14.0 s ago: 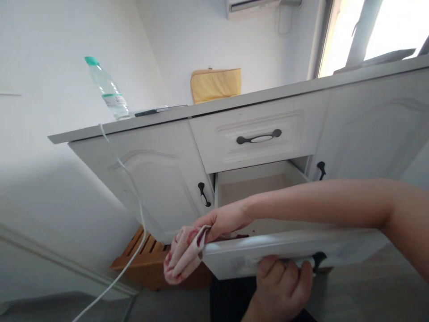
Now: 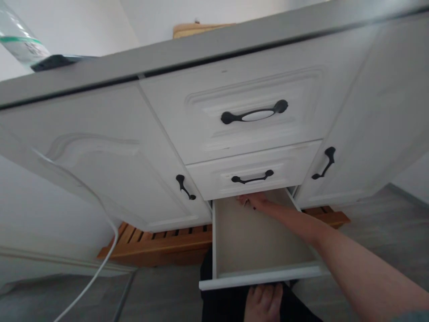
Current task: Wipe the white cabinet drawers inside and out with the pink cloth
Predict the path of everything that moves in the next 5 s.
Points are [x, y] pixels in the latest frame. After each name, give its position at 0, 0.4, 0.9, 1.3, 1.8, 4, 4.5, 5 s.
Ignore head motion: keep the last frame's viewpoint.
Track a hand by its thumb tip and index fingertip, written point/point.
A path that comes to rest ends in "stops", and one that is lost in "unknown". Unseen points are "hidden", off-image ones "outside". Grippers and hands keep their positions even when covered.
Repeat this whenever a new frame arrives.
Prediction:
pink patterned cloth: hidden [253, 260] [223, 209] [236, 263] [239, 221] hidden [248, 283] [284, 273]
left hand: [277, 295]/[279, 285] [278, 302]/[281, 286] [278, 302]/[281, 287] [277, 301]/[281, 286] [275, 301]/[281, 286] [280, 306]/[282, 285] [273, 302]/[280, 286] [274, 302]/[281, 285]

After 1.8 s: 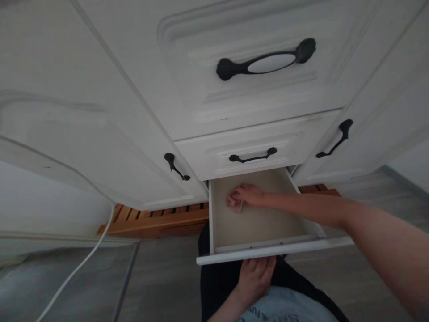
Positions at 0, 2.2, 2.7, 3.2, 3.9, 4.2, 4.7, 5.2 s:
pink patterned cloth: [235, 201] hidden [245, 259] [279, 249] [326, 236] [301, 210] [198, 188] [271, 181]
white drawer with black handle: [260, 233] [258, 230] [258, 232] [261, 230] [251, 187] stops
left hand: [267, 269]/[274, 258] [271, 273]/[275, 256] [265, 269]/[272, 257] [266, 270]/[274, 257] [248, 204]/[255, 189] [247, 207]/[254, 190] [220, 242]/[220, 230] [220, 242]/[221, 233]

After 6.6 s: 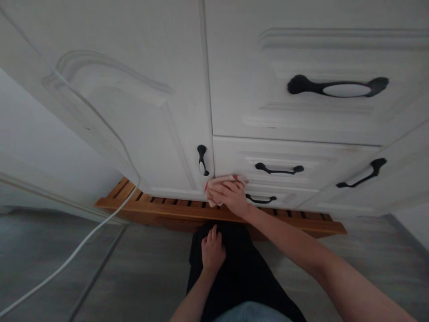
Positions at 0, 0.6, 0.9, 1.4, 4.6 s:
pink patterned cloth: [221, 189] [282, 198] [291, 210] [249, 206] [300, 262]
right hand: [214, 201]/[209, 196] [284, 202]/[272, 200] [293, 214]/[282, 210] [257, 209]/[249, 201] [311, 276]/[306, 256]

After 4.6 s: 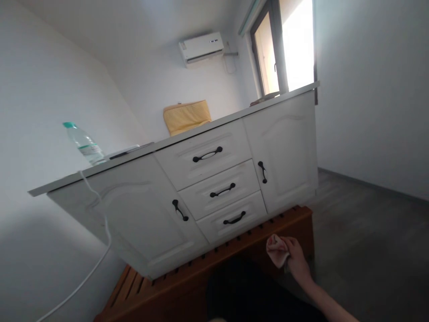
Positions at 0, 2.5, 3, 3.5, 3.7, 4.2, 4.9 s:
pink patterned cloth: [277, 250] hidden [271, 217] [264, 221] [265, 228] [275, 220] [276, 224]

